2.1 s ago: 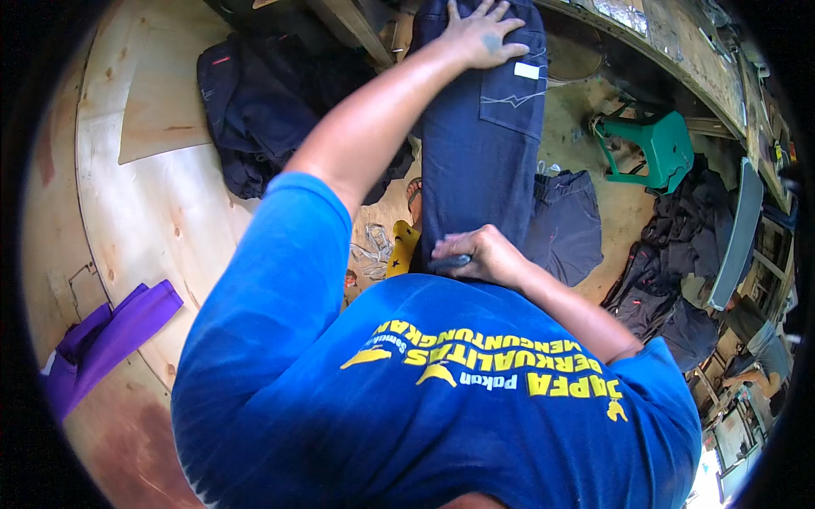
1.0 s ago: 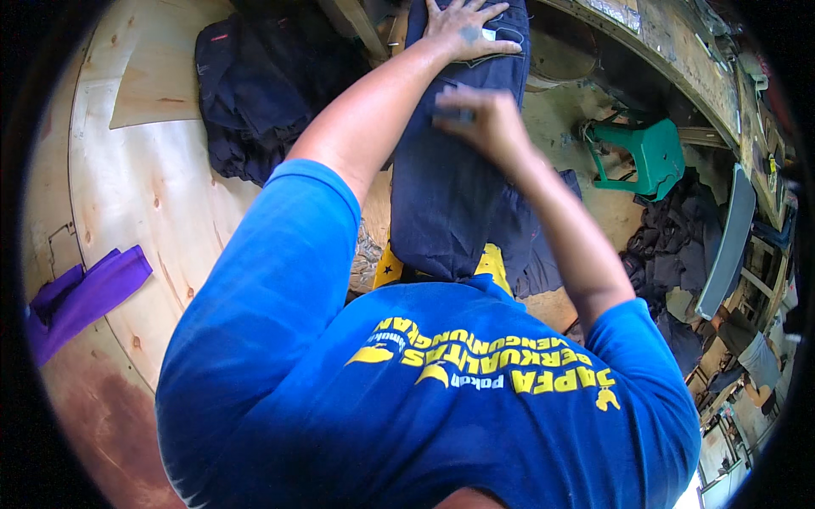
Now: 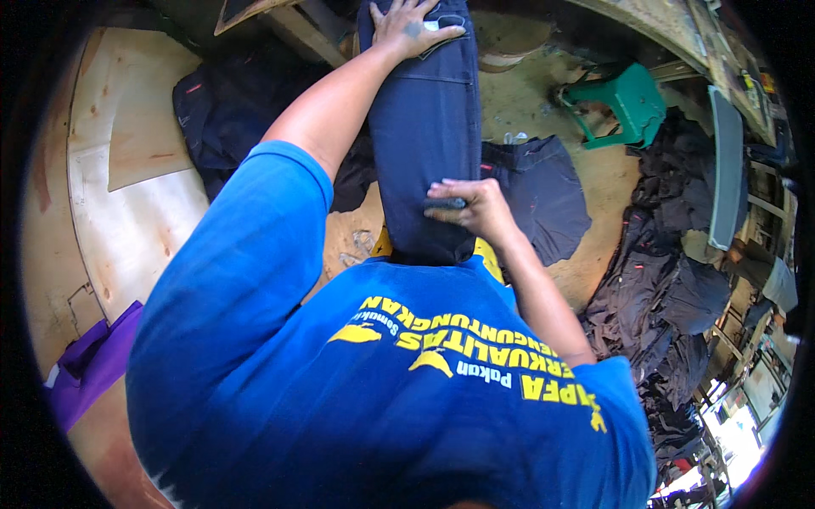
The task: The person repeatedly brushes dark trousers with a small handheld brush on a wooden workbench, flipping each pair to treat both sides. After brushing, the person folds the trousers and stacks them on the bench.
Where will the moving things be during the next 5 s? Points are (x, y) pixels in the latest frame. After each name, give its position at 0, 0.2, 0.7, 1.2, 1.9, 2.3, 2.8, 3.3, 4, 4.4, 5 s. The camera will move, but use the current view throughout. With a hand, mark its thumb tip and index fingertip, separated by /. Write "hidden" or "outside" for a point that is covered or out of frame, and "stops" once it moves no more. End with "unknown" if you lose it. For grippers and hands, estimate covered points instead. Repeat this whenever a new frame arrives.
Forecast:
small dark handheld brush: (446, 204) (498, 225) (574, 302) (532, 190) (389, 161) (406, 167) (420, 88) (444, 94) (471, 133) (463, 290) (441, 197)
dark navy trousers: (427, 134) (433, 138) (481, 212) (435, 133) (433, 108) (431, 115) (428, 140) (424, 134) (429, 110) (436, 177) (427, 146)
left hand: (459, 34)/outside (462, 37)/(435, 2) (425, 249)/(427, 203) (438, 52)/(430, 17) (437, 35)/(436, 0) (430, 30)/outside (443, 8)/outside (439, 8)/outside (438, 4)/outside (478, 123)/(467, 67) (496, 70)/(488, 71)
right hand: (436, 214)/(436, 194) (481, 222)/(482, 207) (571, 298)/(579, 300) (517, 190)/(527, 179) (387, 180)/(379, 167) (401, 184)/(400, 169) (412, 115)/(412, 99) (426, 99)/(428, 87) (457, 146)/(461, 142) (459, 289)/(464, 296) (441, 188)/(466, 179)

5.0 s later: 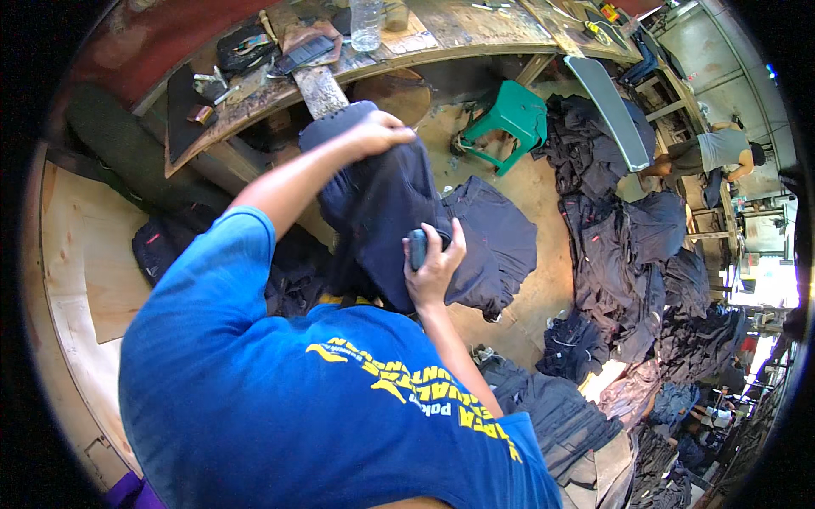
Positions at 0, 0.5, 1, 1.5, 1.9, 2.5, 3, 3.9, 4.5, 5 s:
small dark handheld brush: (416, 249) (436, 223) (420, 188) (337, 161) (372, 237) (356, 167) (391, 218) (398, 213) (469, 323) (489, 299)
dark navy trousers: (388, 216) (388, 222) (385, 226) (378, 217) (380, 223) (383, 230) (366, 199) (367, 215) (395, 225) (385, 307)
left hand: (414, 137)/(407, 142) (402, 159)/(413, 163) (396, 178)/(358, 143) (373, 122)/(338, 97) unknown
right hand: (413, 244)/(429, 226) (436, 222)/(445, 198) (409, 182)/(413, 164) (326, 180)/(318, 169) (375, 247)/(365, 243) (352, 173)/(345, 165) (389, 227)/(375, 219) (390, 221)/(381, 207) (470, 312)/(462, 315) (482, 308)/(489, 300)

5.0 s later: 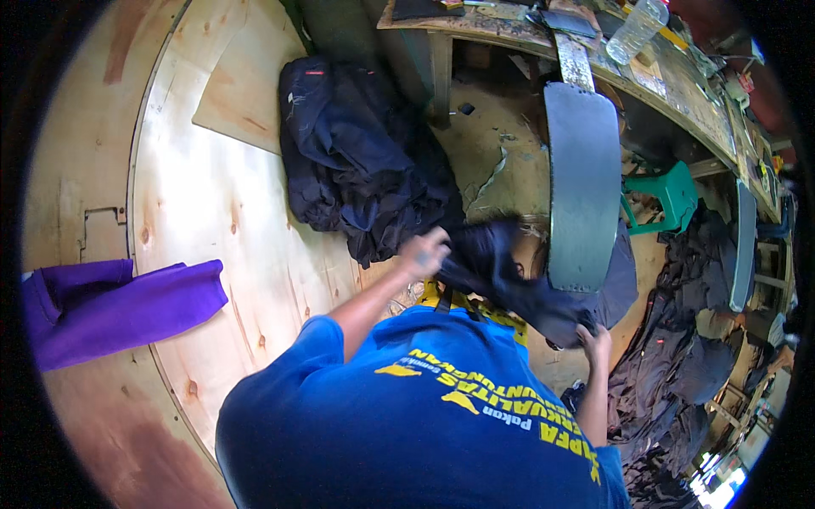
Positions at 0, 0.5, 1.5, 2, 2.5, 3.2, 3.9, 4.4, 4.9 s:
small dark handheld brush: (587, 326) (498, 277) (574, 371) (638, 340) (631, 259) (571, 236) (561, 199) (574, 225) (585, 247)
dark navy trousers: (503, 274) (341, 135) (372, 99) stops
dark navy trousers: (615, 280) (615, 280) (602, 281) (605, 281) (597, 288) (567, 191) (571, 165) (571, 156) (569, 158)
left hand: (448, 251)/(445, 241) (291, 85)/(277, 62) (591, 254)/(594, 229) (606, 343)/(607, 338) (560, 343)/(535, 326) (523, 109)/(526, 95) (581, 95)/(584, 84) (578, 82)/(583, 75) (578, 80)/(584, 74)
right hand: (579, 329)/(585, 327) (494, 281)/(494, 269) (566, 367)/(574, 360) (627, 332)/(641, 330) (617, 263)/(637, 247) (574, 236)/(579, 215) (556, 202)/(548, 182) (572, 231)/(561, 216) (579, 243)/(571, 234)

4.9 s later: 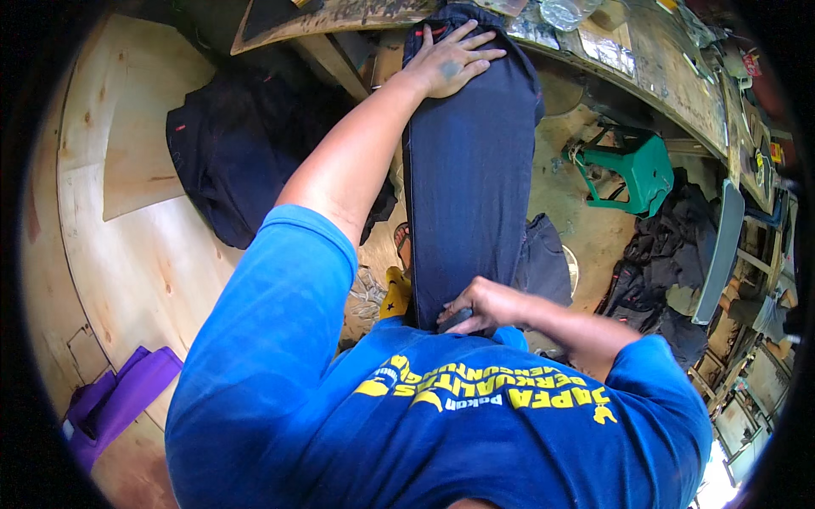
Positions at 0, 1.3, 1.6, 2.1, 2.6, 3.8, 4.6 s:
small dark handheld brush: (456, 318) (462, 293) (490, 120) (494, 137) (506, 153) (532, 322) (441, 138)
dark navy trousers: (469, 178) (466, 168) (464, 181) (458, 186) (458, 192) (465, 254) (473, 206)
left hand: (487, 65)/(501, 52) (482, 63)/(498, 50) (480, 60)/(495, 47) (476, 57)/(493, 42) (475, 59)/(485, 42) (534, 233)/(545, 195) (512, 124)/(525, 78)
right hand: (447, 316)/(441, 301) (452, 290)/(447, 268) (466, 198)/(467, 184) (476, 189)/(479, 173) (480, 179)/(486, 160) (517, 316)/(537, 306) (425, 152)/(421, 122)

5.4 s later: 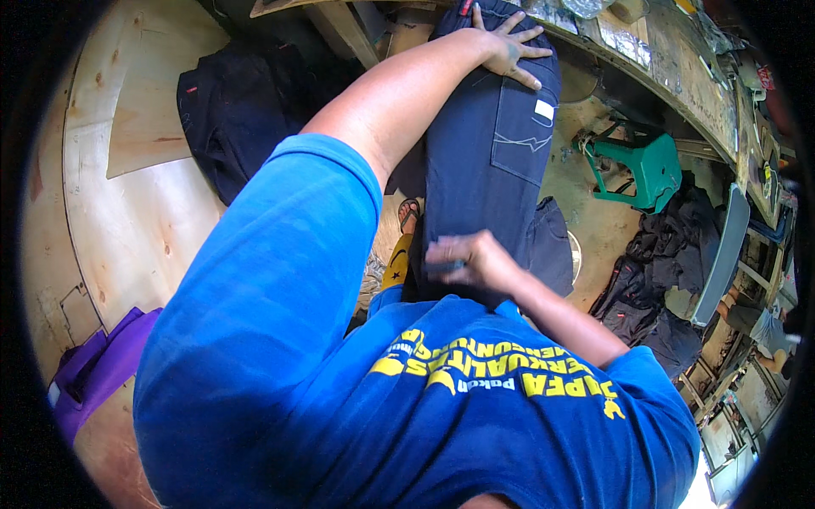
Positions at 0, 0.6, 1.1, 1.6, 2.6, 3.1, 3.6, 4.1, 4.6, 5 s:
small dark handheld brush: (444, 267) (461, 253) (421, 309) (452, 305) (492, 293) (476, 329) (598, 341) (440, 290) (436, 277) (444, 276)
dark navy trousers: (484, 165) (478, 179) (483, 198) (481, 182) (468, 189) (485, 223) (513, 240) (476, 185) (486, 158) (482, 169)
left hand: (535, 91)/(546, 53) (528, 89)/(537, 48) (535, 126)/(544, 78) (532, 111)/(512, 71) (527, 89)/(518, 36) (500, 176)/(491, 124) (503, 220)/(521, 174) (511, 114)/(511, 66) (525, 81)/(527, 43) (525, 84)/(525, 43)
right hand: (442, 272)/(433, 253) (462, 284)/(451, 271) (425, 321)/(416, 305) (454, 308)/(443, 289) (488, 303)/(489, 286) (469, 324)/(493, 307) (591, 349)/(608, 337) (439, 295)/(429, 272) (431, 284)/(425, 265) (433, 279)/(430, 258)

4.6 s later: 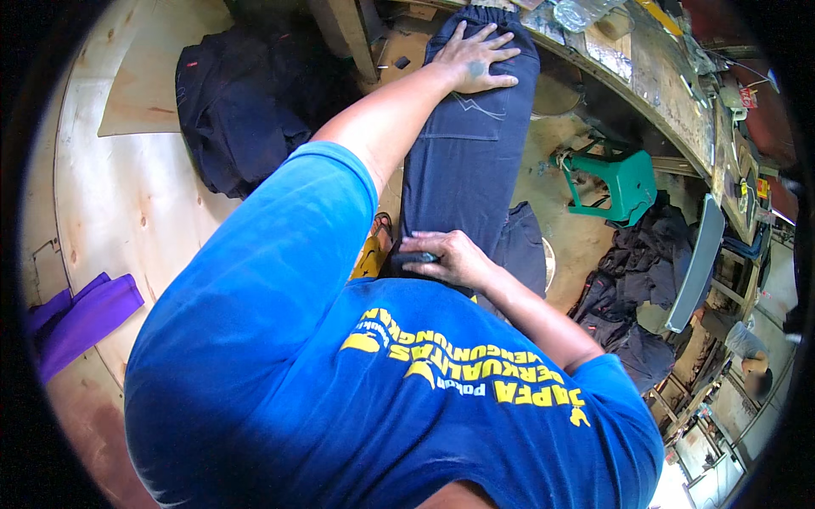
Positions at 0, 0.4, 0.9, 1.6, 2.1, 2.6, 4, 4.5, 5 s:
small dark handheld brush: (415, 258) (423, 258) (433, 278) (474, 159) (482, 212) (484, 205) (496, 325) (481, 228) (491, 223)
dark navy trousers: (469, 153) (465, 161) (461, 165) (454, 172) (460, 157) (464, 140) (455, 260) (448, 196) (455, 208)
left hand: (512, 82)/(517, 49) (512, 83)/(515, 48) (507, 78)/(511, 44) (497, 68)/(503, 35) (495, 64)/(502, 34) (493, 62)/(504, 34) (442, 222)/(431, 196) (480, 154)/(477, 162) (492, 188)/(490, 126)
right hand: (409, 264)/(404, 246) (412, 260)/(410, 240) (427, 285)/(424, 267) (455, 191)/(457, 171) (464, 208)/(467, 187) (470, 193)/(473, 182) (483, 331)/(507, 315) (482, 237)/(509, 218) (492, 214)/(512, 194)

